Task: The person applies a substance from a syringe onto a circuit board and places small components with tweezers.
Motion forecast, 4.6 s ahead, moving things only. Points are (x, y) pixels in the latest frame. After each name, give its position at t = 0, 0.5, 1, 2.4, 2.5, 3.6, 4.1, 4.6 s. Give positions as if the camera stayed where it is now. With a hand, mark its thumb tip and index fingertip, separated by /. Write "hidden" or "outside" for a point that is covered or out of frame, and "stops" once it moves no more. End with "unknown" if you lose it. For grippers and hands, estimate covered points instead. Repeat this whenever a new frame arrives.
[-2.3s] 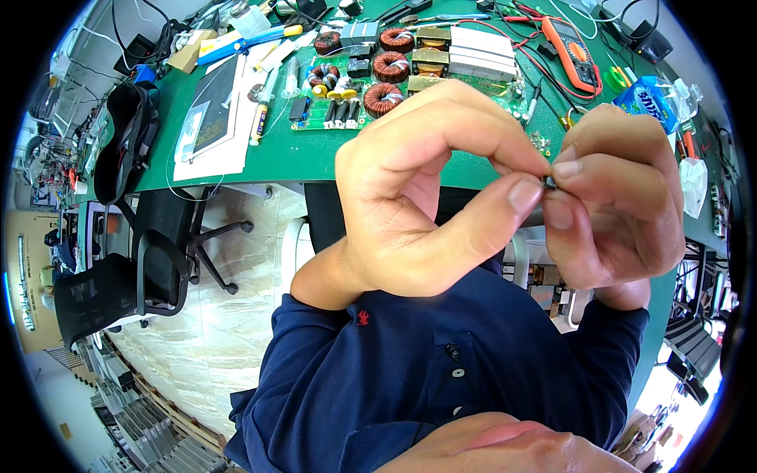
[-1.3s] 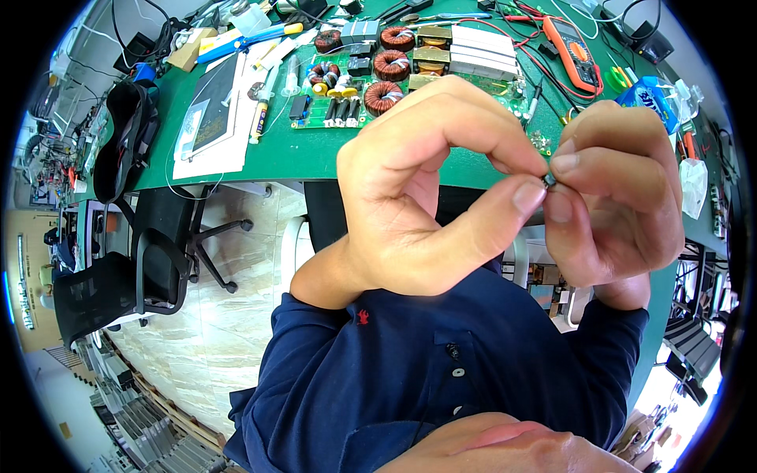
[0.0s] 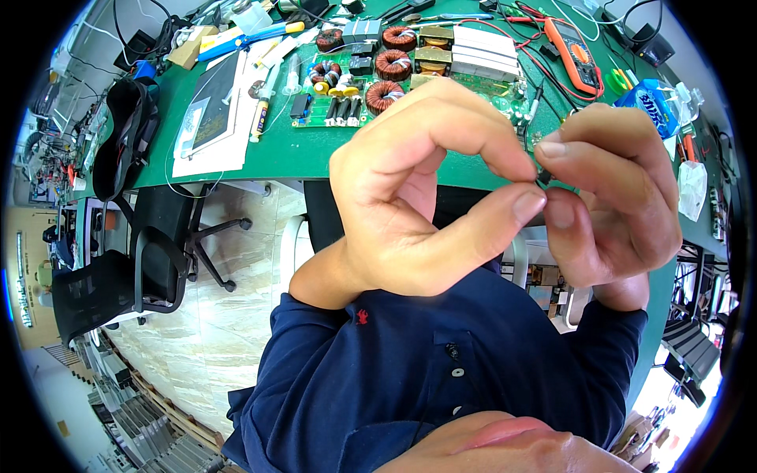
small black electronic component: (544, 176) (548, 176) (521, 136) (477, 166) (476, 166) (477, 155) (461, 134) (461, 132)
left hand: (518, 205)/(511, 164) (517, 210)/(514, 164) (483, 153)/(488, 119) (467, 175)/(465, 158) (467, 175)/(466, 158) (461, 174)/(457, 147) (336, 117)/(331, 103) (342, 118)/(340, 106)
right hand: (554, 199)/(562, 142) (553, 186)/(563, 142) (532, 144)/(526, 109) (483, 171)/(485, 152) (483, 171)/(485, 153) (483, 158)/(483, 138) (473, 133)/(467, 123) (475, 134)/(465, 123)

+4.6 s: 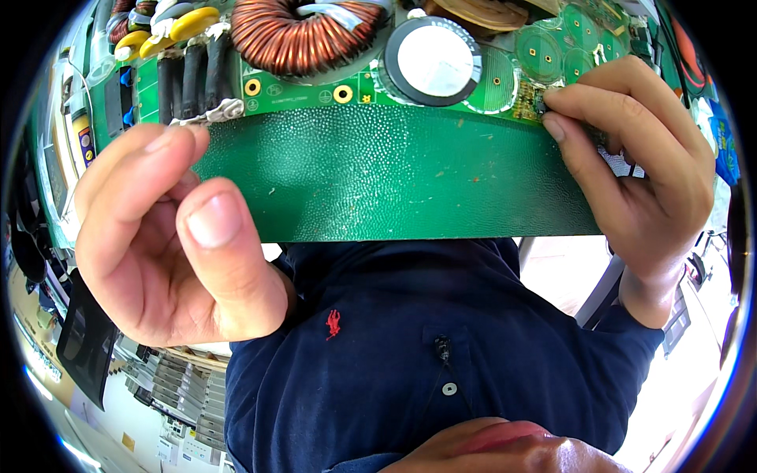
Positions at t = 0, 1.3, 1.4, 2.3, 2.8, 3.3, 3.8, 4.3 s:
small black electronic component: (541, 105) (557, 104) (559, 104) (572, 102) (577, 103) (563, 99) stops

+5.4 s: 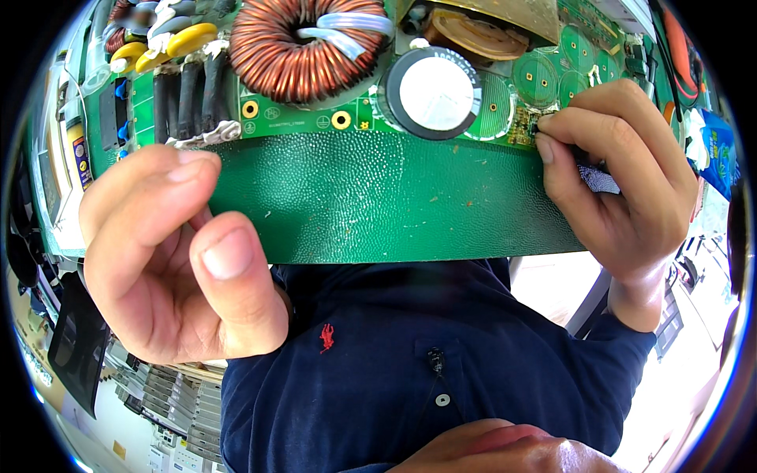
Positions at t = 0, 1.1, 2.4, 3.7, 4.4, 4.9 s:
left hand: (186, 222)/(176, 151) (201, 217)/(186, 154) (205, 218)/(188, 159) unknown
right hand: (558, 135)/(563, 126) (573, 139)/(571, 126) unknown

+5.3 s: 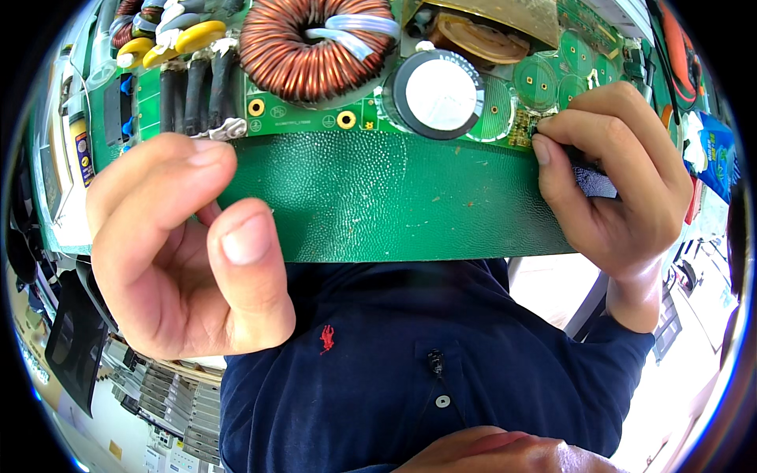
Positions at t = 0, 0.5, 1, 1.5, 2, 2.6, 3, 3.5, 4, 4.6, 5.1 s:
right hand: (561, 134)/(566, 125) (564, 133)/(569, 123) (561, 132)/(569, 124) (562, 132)/(570, 124) (557, 135)/(568, 129) (597, 169)/(642, 207) unknown

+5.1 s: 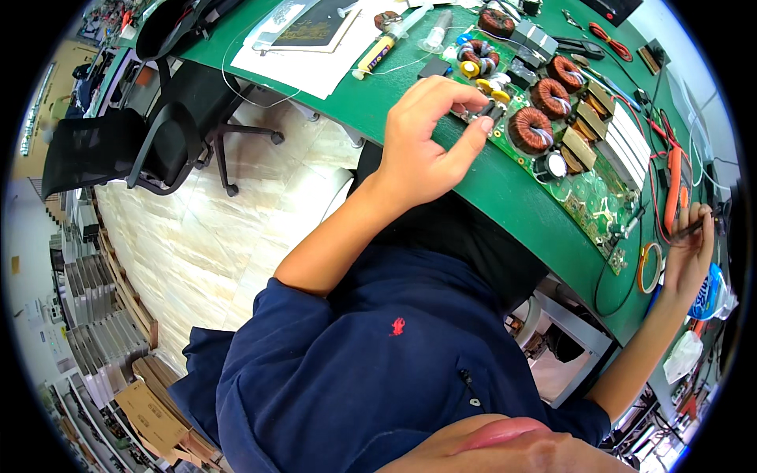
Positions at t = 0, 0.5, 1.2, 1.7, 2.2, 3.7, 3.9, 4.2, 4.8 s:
black tweezers: (690, 229) (661, 200) (675, 183) (673, 191) (673, 190) (671, 189) (672, 188) (685, 207) (649, 229)
gray paste syringe: (439, 32) (439, 32) (439, 32) (439, 32) (439, 32) (447, 23) (455, 28) outside (556, 150)
yellow-labeled flux syringe: (378, 52) (378, 52) (395, 36) (397, 35) (402, 7) hidden hidden (433, 48) (433, 48)
left hand: (484, 120)/(483, 102) outside (404, 43)/(402, 23) (402, 41)/(395, 23) (406, 17)/(400, 0) (443, 39)/(427, 23) (444, 35)/(427, 16) (445, 10)/outside (541, 156)/(547, 133)
right hand: (706, 214)/(700, 209) (687, 195)/(675, 185) (687, 192)/(677, 167) (679, 191)/(670, 166) (676, 190)/(669, 166) (677, 191)/(668, 168) (677, 191)/(669, 169) (686, 199)/(683, 176) (667, 265)/(659, 210)

